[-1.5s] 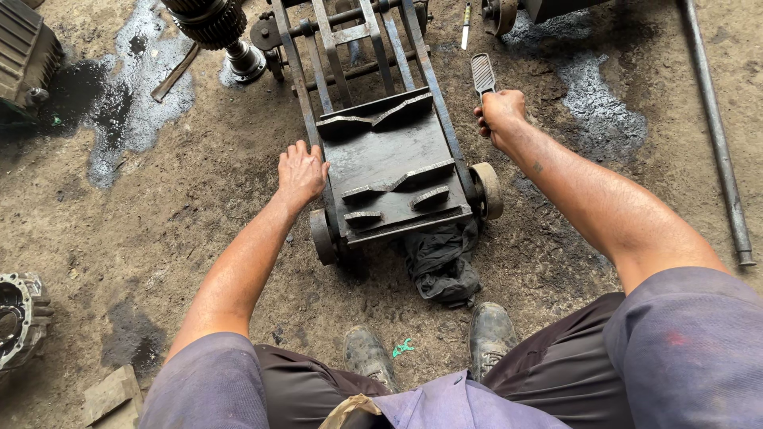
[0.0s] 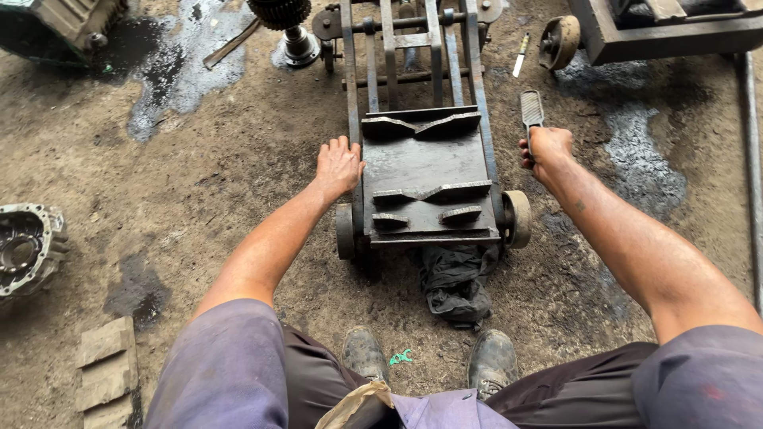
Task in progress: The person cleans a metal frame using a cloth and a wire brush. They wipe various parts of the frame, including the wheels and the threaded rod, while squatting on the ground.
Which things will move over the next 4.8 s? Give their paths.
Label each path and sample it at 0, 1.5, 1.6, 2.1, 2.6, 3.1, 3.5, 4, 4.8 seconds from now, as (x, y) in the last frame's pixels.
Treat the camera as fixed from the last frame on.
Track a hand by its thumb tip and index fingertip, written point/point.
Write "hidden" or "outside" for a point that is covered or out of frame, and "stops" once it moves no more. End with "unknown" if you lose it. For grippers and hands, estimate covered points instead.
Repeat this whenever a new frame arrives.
grey wire brush: (532, 116) (527, 119) (527, 119) (525, 121) (525, 122) (524, 121) (522, 121) (518, 123) (492, 118)
left hand: (369, 161)/(353, 146) (367, 165)/(352, 150) (367, 165)/(352, 150) (366, 166)/(350, 151) (366, 167)/(351, 154) (364, 168)/(348, 156) (364, 169)/(348, 156) (371, 168)/(357, 144) (425, 177)/(412, 150)
right hand: (532, 134)/(528, 133) (529, 135)/(523, 136) (528, 136)/(523, 137) (526, 137)/(522, 138) (527, 137)/(522, 140) (526, 139)/(522, 139) (523, 138)/(520, 138) (518, 142)/(511, 147) (497, 135)/(494, 139)

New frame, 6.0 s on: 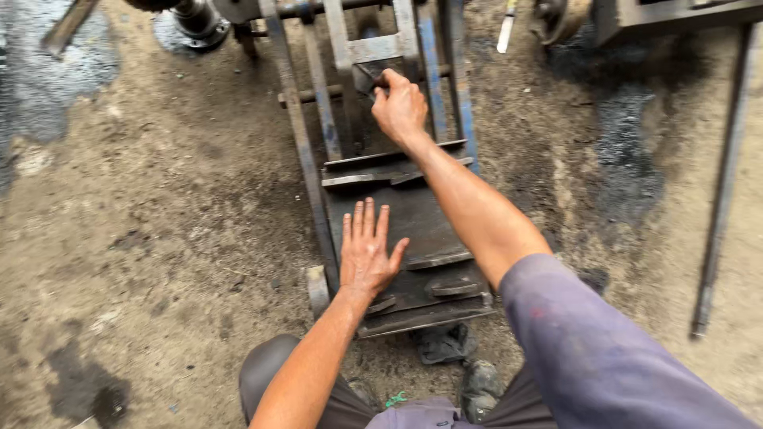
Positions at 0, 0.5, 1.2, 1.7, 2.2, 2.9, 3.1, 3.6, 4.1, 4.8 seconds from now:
grey wire brush: (368, 79) (377, 86) (380, 73) (387, 73) (395, 72) (393, 97) (369, 98) (391, 88) (393, 82) (395, 77)
right hand: (377, 91)/(383, 80) (382, 93)/(391, 84) (379, 62)/(373, 87) (388, 76)/(377, 92) (389, 72)/(377, 89) (392, 104)/(396, 127) (379, 104)/(390, 121) (387, 108)/(396, 122) (404, 116)/(409, 112) (405, 115)/(405, 117)

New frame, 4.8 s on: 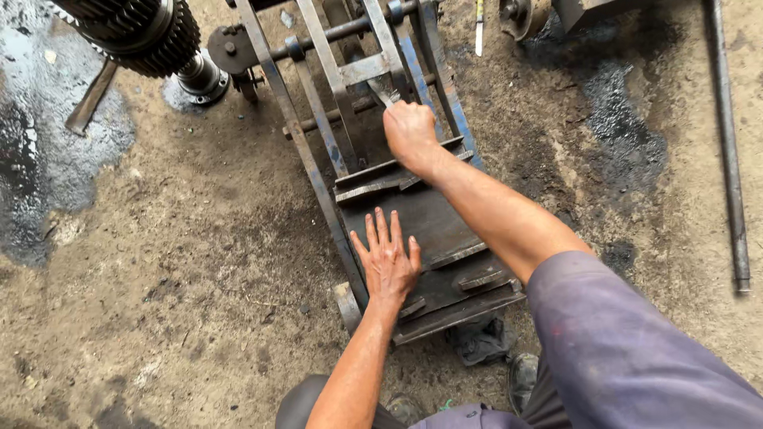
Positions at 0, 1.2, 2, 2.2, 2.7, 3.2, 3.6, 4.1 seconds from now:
grey wire brush: (386, 93) (360, 83) (356, 96) (363, 93) (371, 81) (363, 74) (377, 100) (434, 88)
right hand: (401, 125)/(402, 127) (362, 93)/(370, 103) (354, 95)/(360, 101) (360, 93)/(362, 90) (372, 92)/(369, 99) (369, 86)/(368, 92) (385, 114)/(385, 126) (461, 111)/(466, 130)

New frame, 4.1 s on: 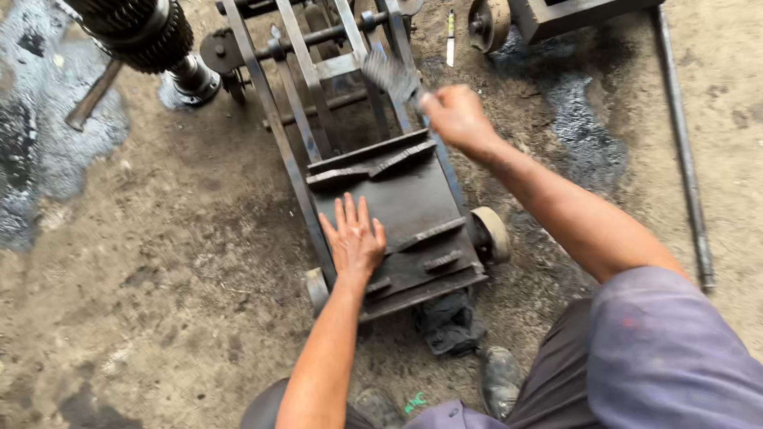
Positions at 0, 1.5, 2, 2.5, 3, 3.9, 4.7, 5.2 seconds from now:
grey wire brush: (397, 81) (529, 157) (555, 134) (582, 108) (611, 81) hidden (607, 72) (508, 92)
dark grey cloth: (449, 324) (464, 319) (537, 326) (535, 228) (574, 173) (337, 91) (349, 87) (350, 92)
left hand: (374, 221)/(359, 197) (468, 335)/(473, 292) (513, 315)/(518, 298) (521, 232)/(514, 204) (532, 166)/(542, 142) (357, 93)/(341, 60) (348, 98)/(349, 88) (344, 95)/(342, 90)
right hand: (421, 102)/(429, 121) (542, 153)/(543, 156) unknown

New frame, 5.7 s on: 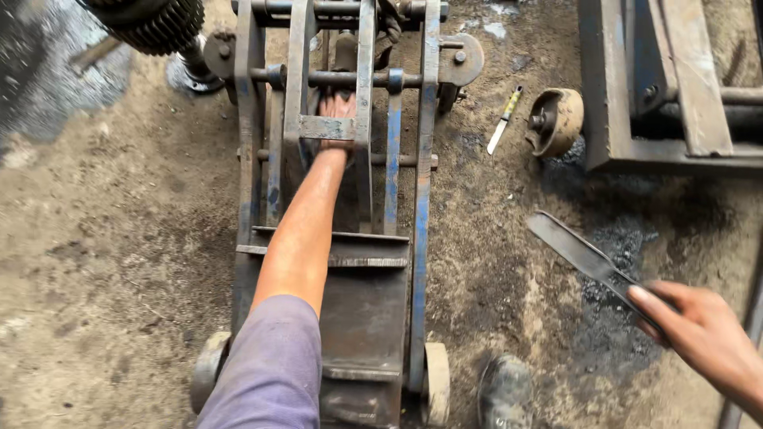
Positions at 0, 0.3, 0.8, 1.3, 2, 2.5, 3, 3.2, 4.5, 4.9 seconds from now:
grey wire brush: (590, 261) (588, 244) (579, 246) (525, 243) (568, 271) (740, 354) outside outside outside outside
dark grey cloth: (320, 107) (328, 106) (322, 147) (339, 154) (340, 171) (403, 182) (477, 194) (517, 200) (622, 138) (704, 143)
left hand: (366, 89)/(359, 82) (365, 117)/(368, 103) (361, 134)/(347, 124) (340, 179)/(340, 151) (340, 121)/(341, 108) unknown
right hand: (631, 289)/(640, 313) (633, 275)/(634, 292) (626, 283)/(625, 299) (573, 276)/(576, 299) (610, 307)/(603, 327) outside outside outside outside/(741, 118) outside

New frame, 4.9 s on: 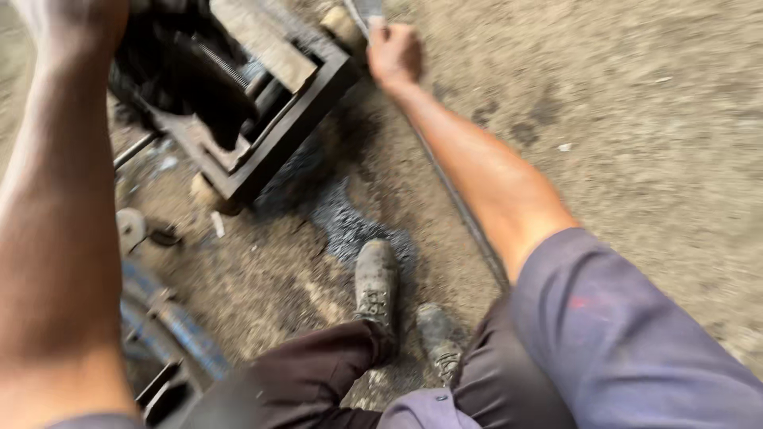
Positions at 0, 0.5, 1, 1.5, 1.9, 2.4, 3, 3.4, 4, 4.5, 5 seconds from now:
grey wire brush: (370, 12) (632, 17) (523, 43) outside (276, 14) (276, 53) (232, 35) outside outside (259, 67) (259, 48)
dark grey cloth: (198, 182) (271, 115) (329, 63) (323, 58) (321, 62) (325, 71) (321, 72) (324, 76) (306, 72) (190, 173) (207, 130)
right hand: (365, 1)/(377, 36) (636, 42)/(633, 74) (541, 59)/(550, 81) outside (301, 20)/(311, 11) (309, 55)/(279, 41) (264, 15)/(252, 26) outside outside/(225, 1) (292, 33)/(297, 31) (299, 34)/(285, 44)

